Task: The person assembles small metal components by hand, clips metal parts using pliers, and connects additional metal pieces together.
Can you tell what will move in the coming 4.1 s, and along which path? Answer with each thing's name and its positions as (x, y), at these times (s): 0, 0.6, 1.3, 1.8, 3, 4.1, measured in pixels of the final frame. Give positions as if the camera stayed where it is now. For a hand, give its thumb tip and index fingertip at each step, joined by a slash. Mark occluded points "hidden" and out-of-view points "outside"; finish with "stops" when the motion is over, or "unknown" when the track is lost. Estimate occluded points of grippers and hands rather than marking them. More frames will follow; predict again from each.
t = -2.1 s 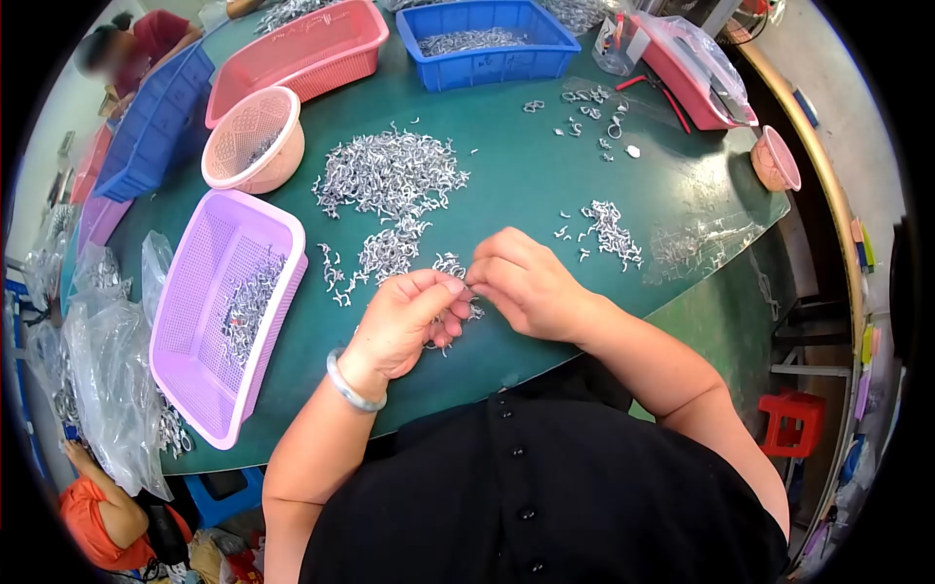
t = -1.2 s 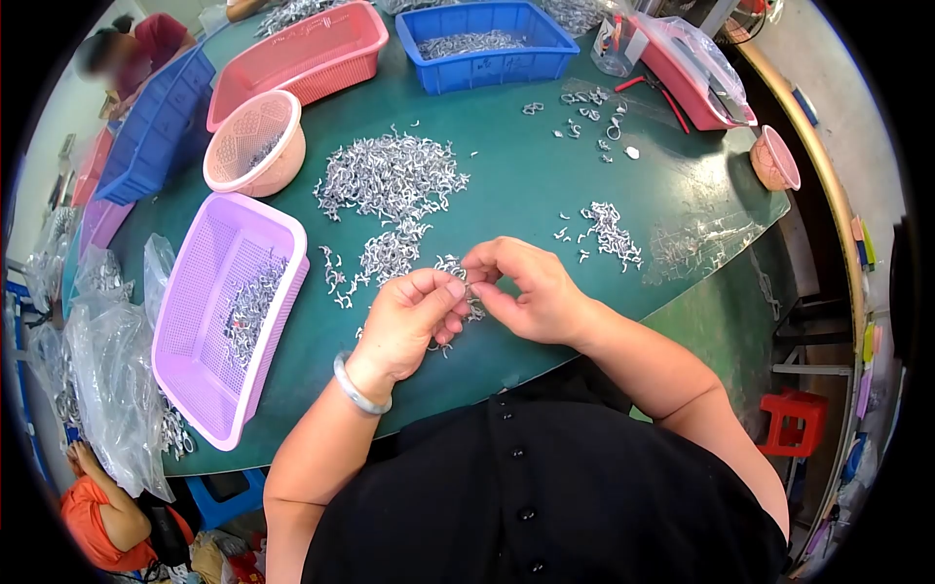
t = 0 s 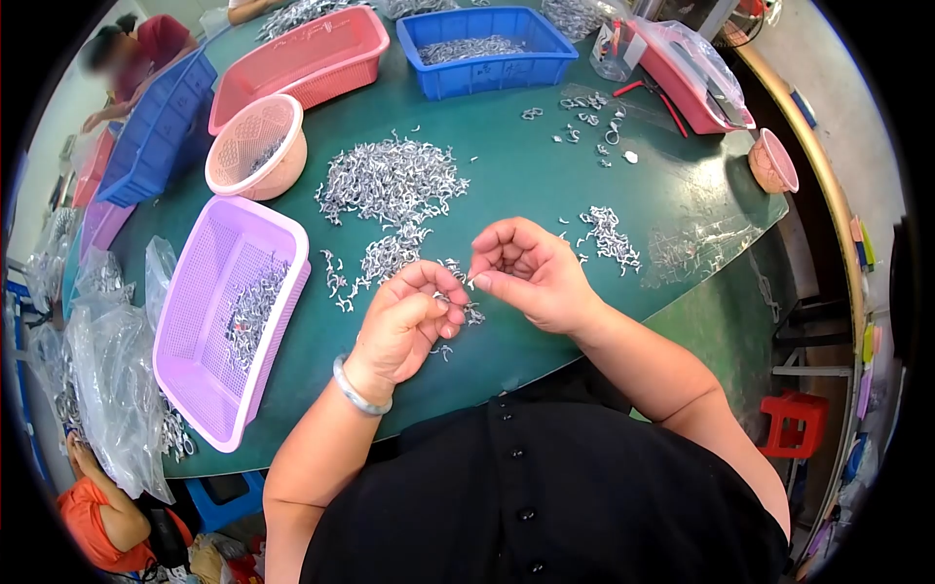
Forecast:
handful of small silver metal parts: (440, 298) (441, 319) (273, 281) hidden hidden hidden
left hand: (442, 292)/(449, 284) (450, 282)/(460, 293) (267, 248)/(272, 240) (224, 283)/(228, 255) unknown
right hand: (482, 278)/(477, 246) (483, 282)/(476, 259) (480, 309)/(479, 306) (479, 310)/(473, 298) (472, 329)/(464, 309) (477, 324)/(471, 305)

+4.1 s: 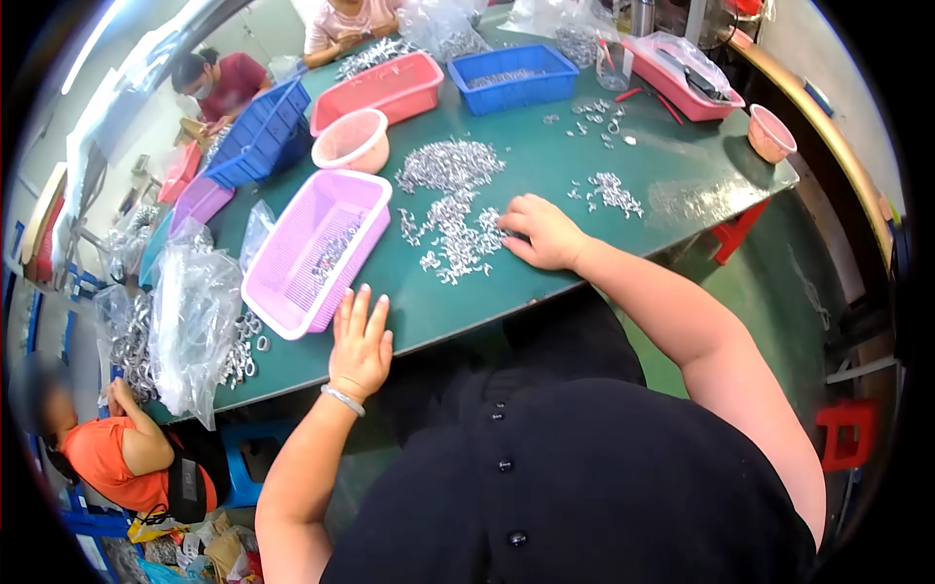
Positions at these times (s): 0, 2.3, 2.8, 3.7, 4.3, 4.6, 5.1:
left hand: (385, 334)/(383, 300) (126, 248)/(125, 203) (431, 183)/(436, 180) (437, 189)/(443, 187) (444, 194)/(450, 196) (452, 192)/(457, 199) (445, 187)/(453, 194)
right hand: (509, 242)/(504, 228) (595, 30)/(584, 24) (467, 200)/(461, 194) (466, 200)/(464, 196) (463, 196)/(460, 191) (463, 190)/(460, 183) (464, 187)/(459, 182)

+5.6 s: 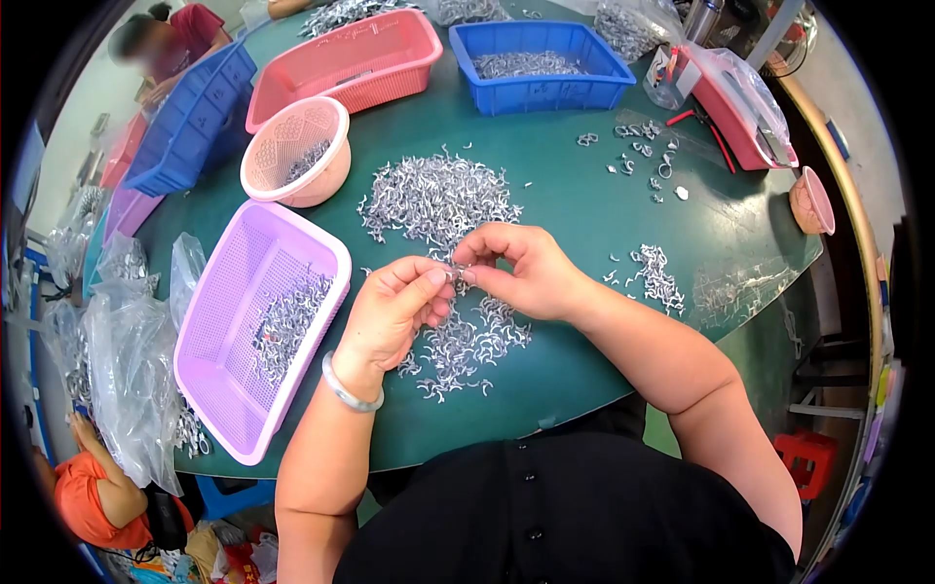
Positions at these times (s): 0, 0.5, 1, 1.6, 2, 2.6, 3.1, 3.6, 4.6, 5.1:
handful of small silver metal parts: (453, 273) (453, 273) (450, 275) (448, 275) (440, 280) (445, 289) (438, 288) (423, 284) (435, 300) (434, 299)
left hand: (437, 271)/(447, 273) (435, 267)/(445, 279) (434, 268)/(442, 280) (434, 266)/(440, 273) (435, 268)/(438, 267) (444, 272)/(452, 274) (437, 269)/(446, 265) (416, 262)/(427, 258) (434, 270)/(446, 274) (433, 266)/(448, 275)
right hand: (468, 273)/(462, 261) (467, 280)/(457, 260) (466, 278)/(456, 256) (468, 276)/(455, 250) (469, 273)/(457, 247) (470, 275)/(455, 253) (471, 282)/(463, 271) (470, 267)/(466, 265) (465, 272)/(447, 234) (466, 277)/(458, 269)

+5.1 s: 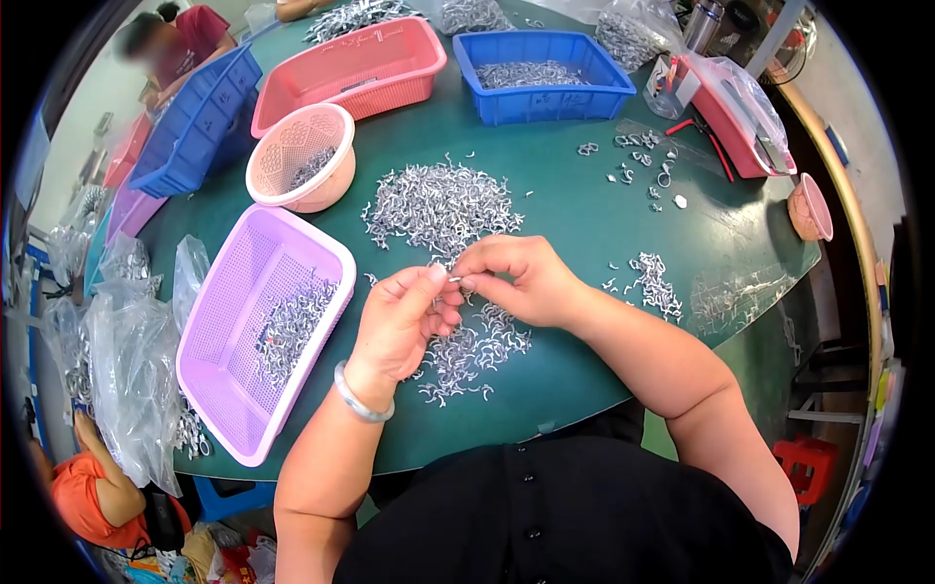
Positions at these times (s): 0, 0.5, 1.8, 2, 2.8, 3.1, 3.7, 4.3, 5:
right hand: (468, 284)/(461, 276) (480, 285)/(469, 277) (471, 278)/(456, 243) (474, 278)/(455, 241) (497, 278)/(501, 279) (495, 276)/(494, 275) (490, 282)/(488, 277) (502, 274)/(503, 273) (485, 281)/(485, 273)

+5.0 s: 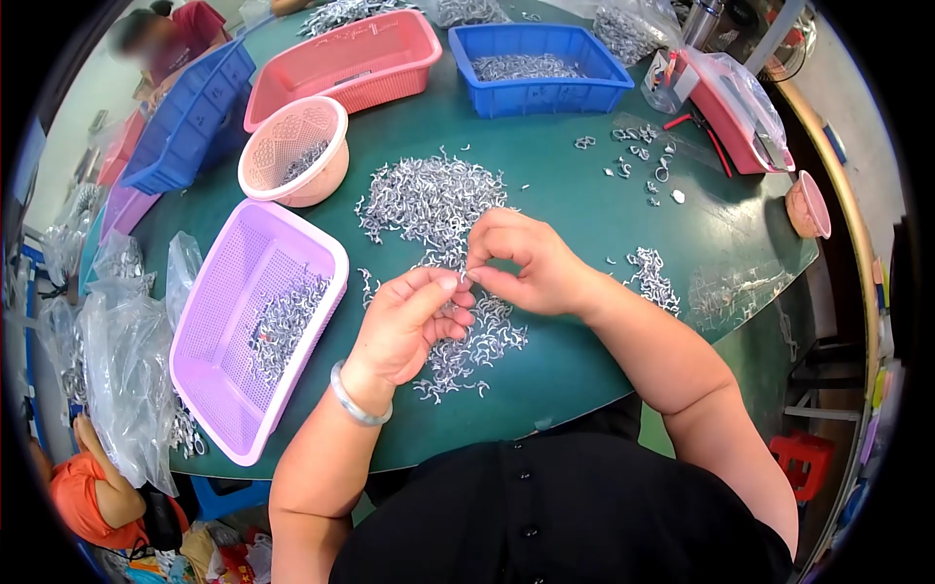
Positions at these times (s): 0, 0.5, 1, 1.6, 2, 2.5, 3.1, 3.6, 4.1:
handful of small silver metal parts: (446, 308) (440, 304) (438, 300) (446, 294) (440, 306) (441, 305) (436, 286) (444, 305) (441, 310)
left hand: (445, 278)/(462, 283) (441, 274)/(449, 279) (438, 272)/(447, 278) (443, 281)/(448, 273) (442, 274)/(449, 278) (440, 274)/(449, 280) (429, 281)/(435, 269) (447, 274)/(460, 284) (446, 279)/(455, 290)
right hand: (481, 276)/(481, 268) (482, 266)/(478, 256) (481, 274)/(474, 265) (473, 268)/(463, 261) (473, 269)/(459, 259) (486, 273)/(479, 269) (494, 266)/(490, 264) (480, 269)/(479, 267) (475, 275)/(471, 272)

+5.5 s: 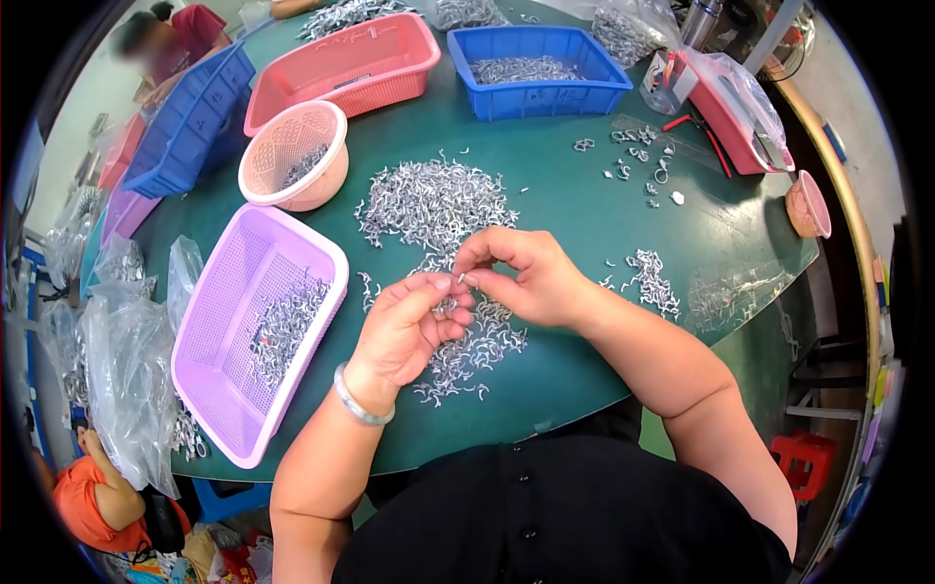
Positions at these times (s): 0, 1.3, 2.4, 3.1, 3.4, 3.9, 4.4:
right hand: (471, 279)/(467, 263) (488, 277)/(485, 274) (492, 279)/(487, 275) (480, 282)/(467, 265) (500, 306)/(497, 300) (485, 288)/(479, 279) (484, 287)/(459, 256)

